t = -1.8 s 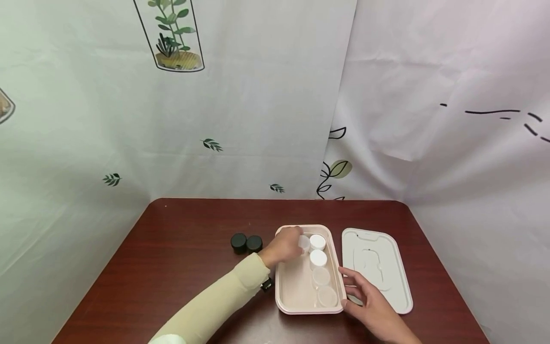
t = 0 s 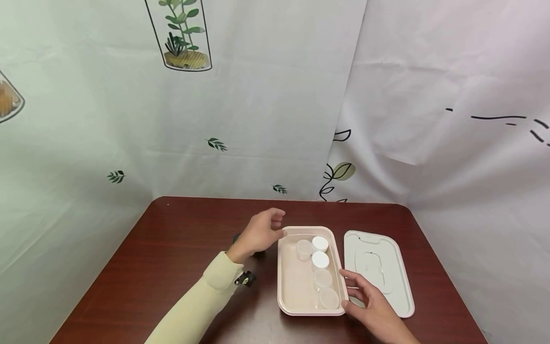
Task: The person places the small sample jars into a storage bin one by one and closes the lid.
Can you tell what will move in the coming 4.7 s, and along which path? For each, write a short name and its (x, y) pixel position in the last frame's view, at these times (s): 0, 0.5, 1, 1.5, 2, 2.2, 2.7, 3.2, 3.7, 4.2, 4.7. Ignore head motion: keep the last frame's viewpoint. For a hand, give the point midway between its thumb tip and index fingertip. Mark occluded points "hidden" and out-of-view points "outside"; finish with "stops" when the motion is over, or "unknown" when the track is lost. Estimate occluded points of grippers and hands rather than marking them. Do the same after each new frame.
small black jar: (236, 238) (236, 238) (236, 238) (241, 243) (241, 244) (241, 243) (237, 234) (255, 228) (280, 232) (302, 252) (307, 258)
left hand: (282, 225) (248, 218) (235, 232) (237, 241) (236, 243) (236, 242) (233, 233) (252, 227) (279, 235) (301, 256) (305, 263)

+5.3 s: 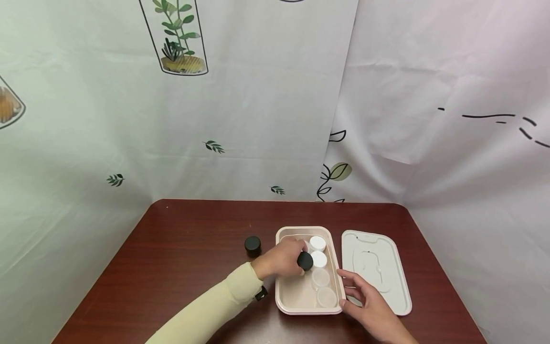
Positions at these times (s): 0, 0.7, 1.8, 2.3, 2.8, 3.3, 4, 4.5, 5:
small black jar: (253, 247) (253, 247) (253, 247) (253, 247) (253, 247) (251, 247) (252, 240) (262, 238) (283, 253)
left hand: (300, 268) (297, 271) (297, 251) (270, 227) (252, 234) (249, 247) (249, 241) (261, 239) (282, 256)

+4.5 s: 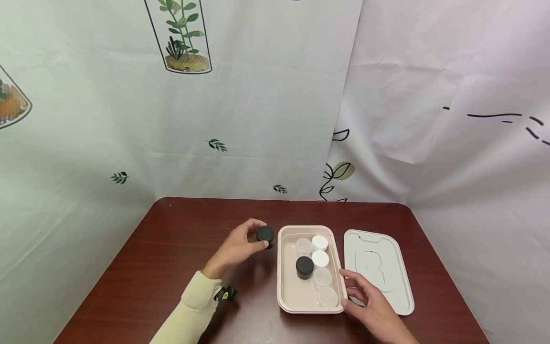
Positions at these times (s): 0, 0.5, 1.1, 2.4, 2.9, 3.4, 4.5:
small black jar: (265, 236) (286, 251) (304, 276) (308, 282) (308, 281) hidden (305, 281)
left hand: (263, 238) (284, 254) (300, 282) (303, 287) (306, 285) (340, 286) (369, 292)
right hand: (337, 290) (336, 290) (336, 290) (337, 289) (339, 289) (360, 285) (415, 288)

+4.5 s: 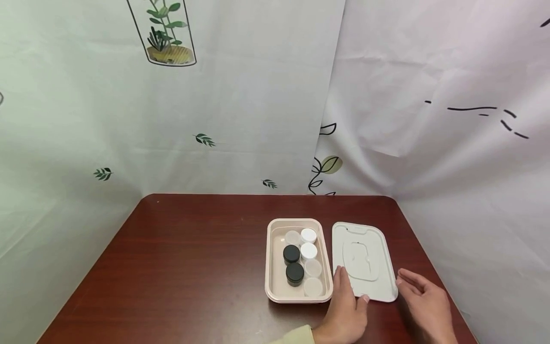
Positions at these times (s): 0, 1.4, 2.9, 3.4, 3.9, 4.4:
white plastic bin lid: (363, 261) (383, 267) (334, 215) (312, 197) (310, 212) (303, 230)
left hand: (355, 282) (353, 277) (290, 229) (272, 213) (264, 209) (269, 218)
right hand: (400, 278) (418, 294) (368, 205) (345, 195) (347, 218) (334, 230)

